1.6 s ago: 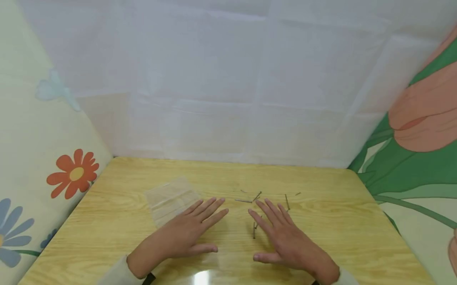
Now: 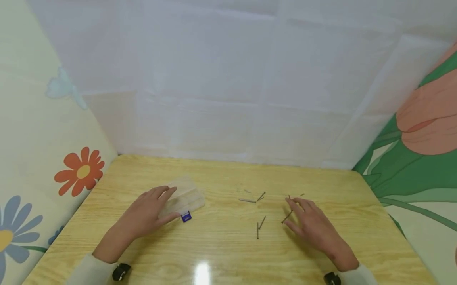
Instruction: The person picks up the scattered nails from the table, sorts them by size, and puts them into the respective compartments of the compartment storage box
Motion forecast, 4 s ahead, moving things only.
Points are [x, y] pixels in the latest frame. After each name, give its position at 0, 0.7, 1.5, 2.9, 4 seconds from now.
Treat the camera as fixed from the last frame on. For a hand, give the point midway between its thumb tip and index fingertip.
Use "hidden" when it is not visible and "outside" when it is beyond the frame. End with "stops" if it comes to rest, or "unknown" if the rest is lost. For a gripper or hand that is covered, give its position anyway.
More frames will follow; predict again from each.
clear plastic compartment box with blue latch: [181, 199] [178, 199] [184, 197] [200, 193] [200, 195]
long metal nail: [289, 198] [289, 198] [291, 202] [290, 204] [249, 192]
left hand: [170, 201] [160, 213] [165, 208] [179, 203] [180, 202]
right hand: [278, 210] [288, 211] [284, 211] [290, 210] [250, 197]

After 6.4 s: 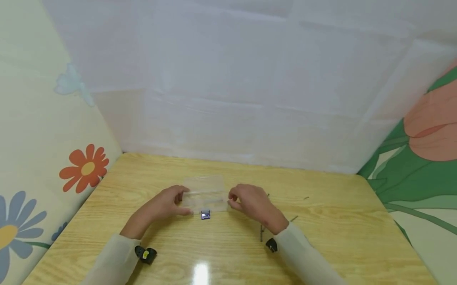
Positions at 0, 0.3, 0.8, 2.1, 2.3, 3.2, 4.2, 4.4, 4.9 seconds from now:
long metal nail: [265, 226] [265, 226] [265, 226] [266, 228] [267, 226] [272, 219] [273, 218] [271, 219] [270, 222]
right hand: [222, 201] [232, 207] [252, 216] [257, 229] [258, 228] [267, 227] [270, 225] stops

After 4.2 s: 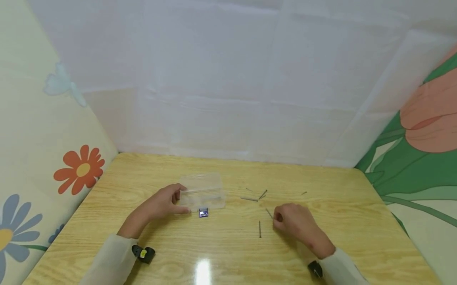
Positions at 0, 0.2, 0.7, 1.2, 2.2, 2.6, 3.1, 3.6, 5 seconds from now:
long metal nail: [271, 215] [269, 215] [268, 218] [267, 214] [247, 202] [232, 200] [218, 200] [212, 199] [217, 207]
right hand: [268, 221] [269, 222] [270, 222] [270, 220] [248, 206] [234, 202] [221, 202] [214, 201] [218, 200]

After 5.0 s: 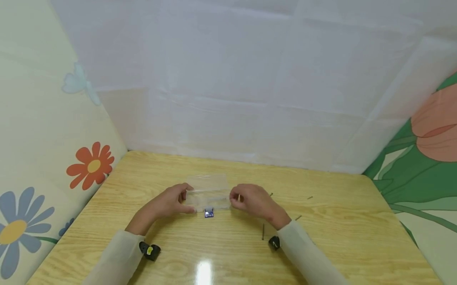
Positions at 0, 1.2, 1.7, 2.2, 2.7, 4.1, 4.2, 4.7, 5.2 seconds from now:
dark metal nail: [298, 219] [298, 219] [298, 219] [293, 222] [293, 221] [290, 222] [289, 221] [279, 218] [256, 212]
right hand: [224, 201] [258, 214] [279, 215] [288, 218] [288, 219] [284, 224] [284, 224] [274, 220] [252, 214]

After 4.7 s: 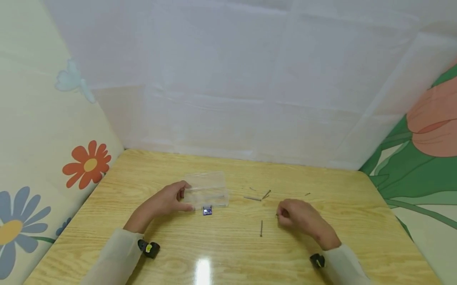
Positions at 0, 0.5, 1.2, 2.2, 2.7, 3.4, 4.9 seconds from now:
dark metal nail: [278, 215] [255, 209] [230, 194] [216, 184] [214, 184] [213, 193] [213, 193]
right hand: [273, 217] [250, 211] [225, 196] [211, 186] [209, 186] [212, 189] [245, 219]

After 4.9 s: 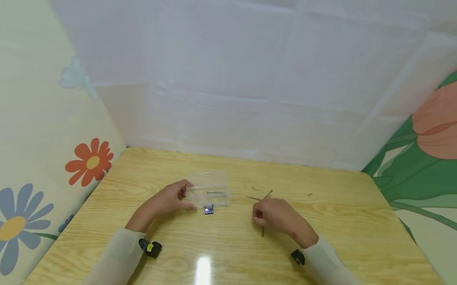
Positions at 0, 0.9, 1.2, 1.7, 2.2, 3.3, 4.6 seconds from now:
dark metal nail: [263, 230] [262, 226] [262, 228] [262, 228] [262, 229] [262, 231] [239, 207]
right hand: [247, 219] [257, 233] [258, 236] [261, 236] [263, 235] [266, 235] [243, 211]

